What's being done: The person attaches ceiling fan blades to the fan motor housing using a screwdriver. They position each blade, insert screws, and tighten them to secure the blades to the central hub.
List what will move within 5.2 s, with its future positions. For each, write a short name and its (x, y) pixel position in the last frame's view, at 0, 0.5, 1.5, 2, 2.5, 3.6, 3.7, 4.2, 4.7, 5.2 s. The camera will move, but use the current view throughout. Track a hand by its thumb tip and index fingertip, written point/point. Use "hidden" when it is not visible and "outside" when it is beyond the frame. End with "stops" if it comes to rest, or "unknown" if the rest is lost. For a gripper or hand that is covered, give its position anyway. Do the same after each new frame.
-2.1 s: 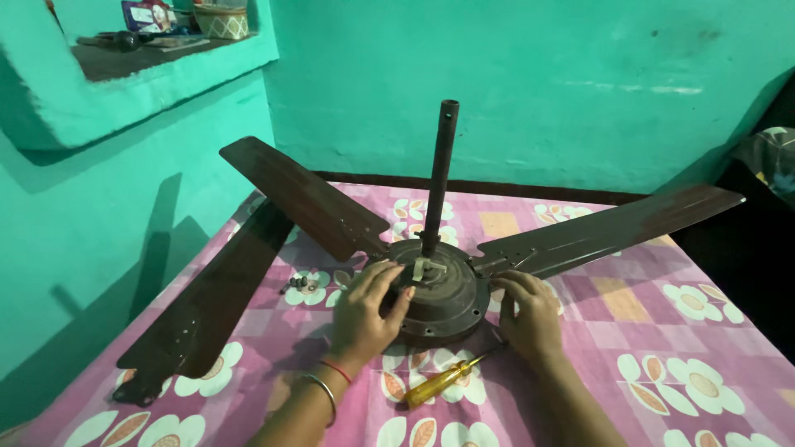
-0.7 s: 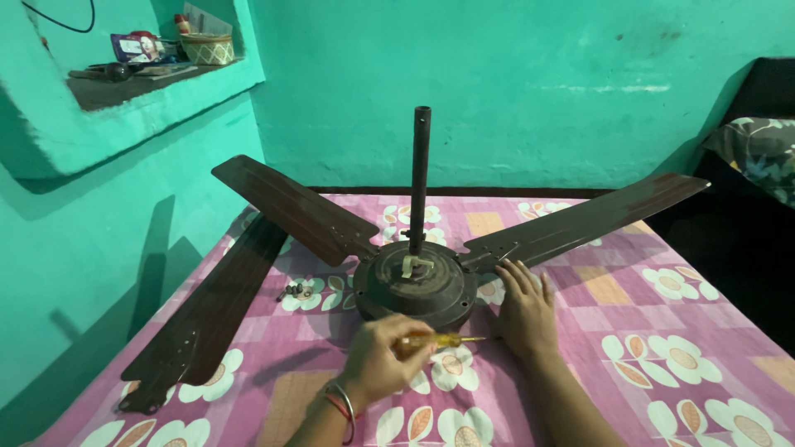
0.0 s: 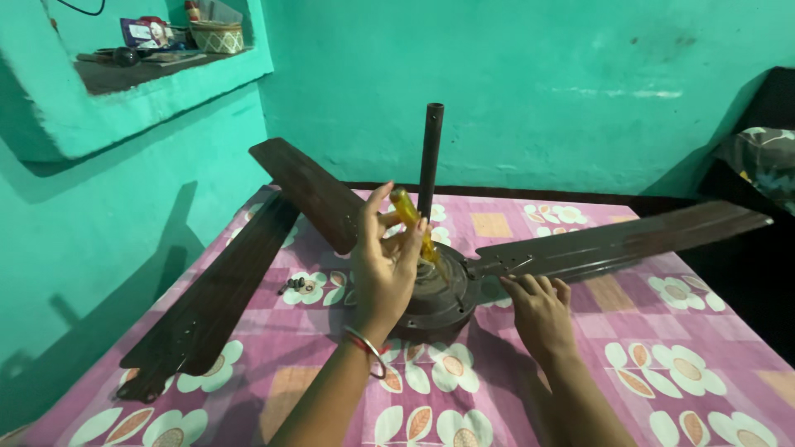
yellow-handled screwdriver: (419, 232) (461, 220) (481, 217) (485, 218) (482, 221) (484, 218) (482, 216) (485, 216) stops
left hand: (420, 225)/(389, 185) (472, 212)/(464, 173) (496, 219)/(490, 165) (497, 225)/(468, 165) (443, 278)/(407, 240) (449, 295)/(401, 243) (448, 297)/(401, 246) (434, 301)/(403, 251) stops
right hand: (517, 296)/(503, 278) (501, 313)/(504, 311) (484, 320)/(488, 274) (484, 182)/(490, 150) (470, 192)/(485, 162) (472, 191)/(489, 155) (470, 190)/(484, 154) (474, 187)/(489, 155) (480, 184)/(495, 148) (488, 190)/(503, 146)

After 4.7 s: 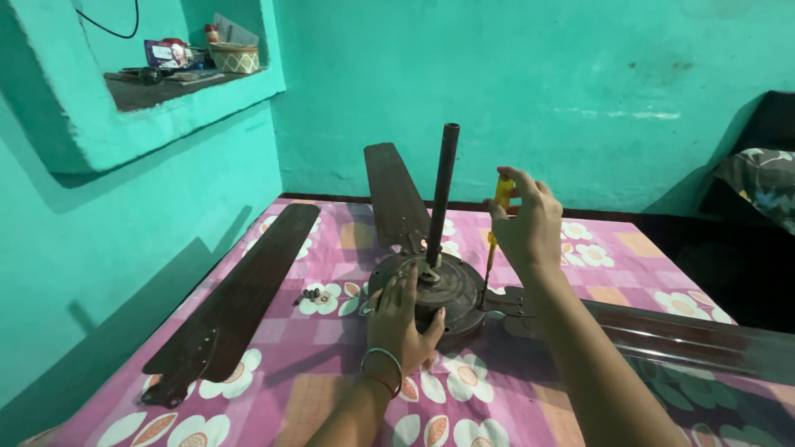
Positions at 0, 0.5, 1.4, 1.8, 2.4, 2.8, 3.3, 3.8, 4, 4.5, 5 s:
left hand: (439, 314)/(411, 264) (439, 315)/(409, 265) (456, 334)/(421, 269) (457, 334)/(408, 266) (444, 321)/(416, 266) (446, 323)/(432, 272) (443, 321)/(433, 275) (441, 322)/(430, 276) (443, 321)/(430, 273) (459, 256)/(421, 222) (441, 279)/(424, 233)
right hand: (489, 201)/(503, 167) (497, 207)/(511, 165) (494, 216)/(513, 170) (493, 214)/(511, 173) (498, 219)/(515, 167) (493, 217)/(512, 172) stops

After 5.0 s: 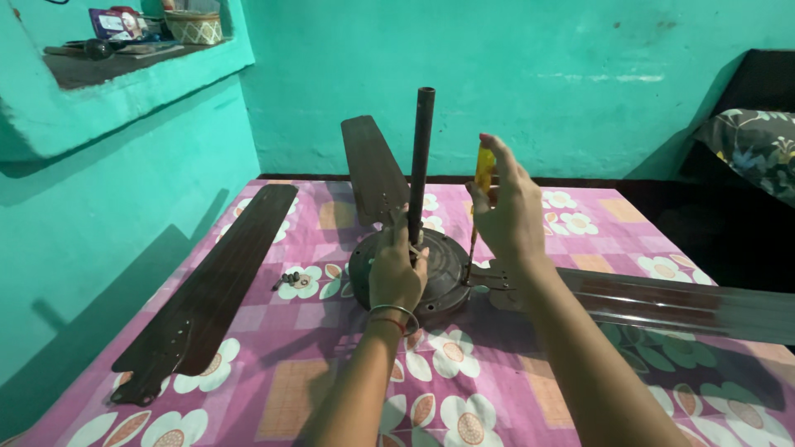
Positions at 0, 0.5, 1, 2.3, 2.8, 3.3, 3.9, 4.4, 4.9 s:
right hand: (470, 186)/(485, 134) (471, 183)/(486, 129) (471, 183)/(486, 127) (476, 191)/(498, 137) (472, 190)/(493, 131) (473, 194)/(501, 134) (477, 191)/(496, 128) (480, 192)/(503, 125) (483, 192)/(514, 126)

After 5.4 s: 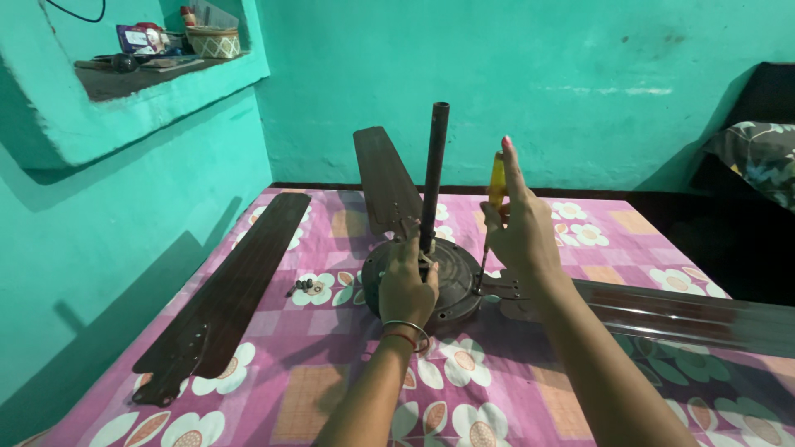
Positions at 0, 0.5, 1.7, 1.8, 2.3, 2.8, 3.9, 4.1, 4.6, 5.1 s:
yellow-handled screwdriver: (493, 212) (500, 213) (495, 214) (495, 213) (496, 213) (499, 213) (551, 212) (552, 215) (529, 255) (504, 265)
small dark screw: (478, 291) (477, 289) (477, 290) (477, 290) (476, 290) (476, 289) (475, 286) (475, 286) (457, 269) (436, 249)
left hand: (435, 265)/(417, 224) (434, 265)/(416, 223) (434, 266)/(415, 225) (432, 266)/(415, 224) (432, 266)/(416, 226) (434, 266)/(417, 226) (429, 262)/(413, 222) (442, 265)/(446, 239) (484, 293)/(479, 296) (437, 248)/(435, 241)
right hand: (485, 208)/(510, 142) (494, 205)/(522, 141) (481, 204)/(512, 147) (481, 207)/(514, 146) (486, 208)/(520, 148) (489, 209)/(523, 147) (548, 214)/(609, 172) (549, 215)/(597, 172) (508, 251)/(498, 219) (484, 269)/(474, 235)

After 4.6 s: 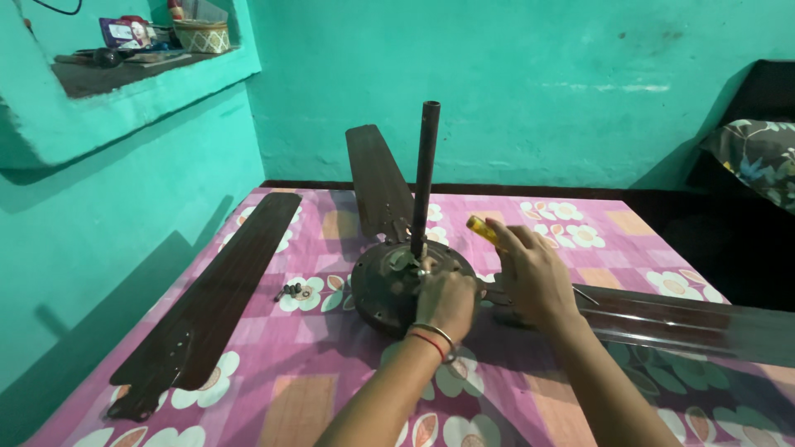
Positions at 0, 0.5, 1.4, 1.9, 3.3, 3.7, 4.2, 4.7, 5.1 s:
yellow-handled screwdriver: (522, 255) (497, 264) (333, 251) (325, 282) (525, 198) (512, 206) (498, 206) (494, 209) (493, 210)
small dark screw: (449, 269) (427, 250) (281, 287) (287, 291) (287, 299) stops
left hand: (477, 293)/(472, 296) (428, 248)/(426, 241) (282, 285)/(276, 284) (289, 291)/(285, 289) (436, 257)/(403, 207) (433, 260)/(409, 202) (430, 262)/(408, 205) stops
right hand: (501, 251)/(490, 218) (477, 269)/(466, 235) (302, 245)/(311, 239) (304, 287)/(308, 275) (502, 206)/(539, 150) (487, 211)/(550, 141) (474, 206)/(525, 141) (473, 209)/(520, 143) (471, 212)/(517, 146)

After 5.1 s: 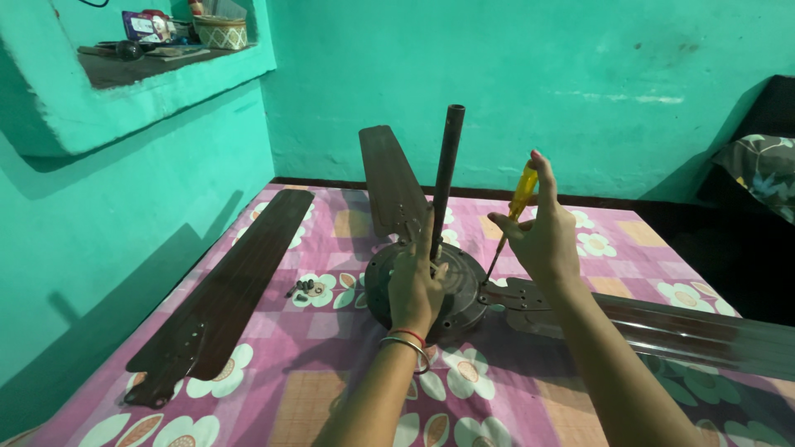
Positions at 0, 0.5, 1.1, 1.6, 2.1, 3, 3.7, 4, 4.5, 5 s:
yellow-handled screwdriver: (513, 217) (511, 216) (518, 216) (513, 213) (516, 214) (510, 212) (511, 214) (508, 213) (503, 211) (534, 226)
left hand: (441, 268)/(428, 208) (446, 271)/(425, 210) (447, 270)/(433, 207) (448, 270)/(432, 208) (448, 269)/(433, 207) (448, 270)/(431, 207) (525, 320)/(523, 332) (516, 308)/(523, 314) (519, 309)/(525, 319) (514, 315)/(511, 336)
right hand: (490, 218)/(541, 154) (490, 215)/(533, 151) (504, 216)/(544, 153) (505, 216)/(542, 149) (504, 214)/(558, 142) (500, 212)/(545, 141) (494, 201)/(527, 151) (500, 202)/(527, 147) (494, 202)/(513, 147) (525, 217)/(546, 200)

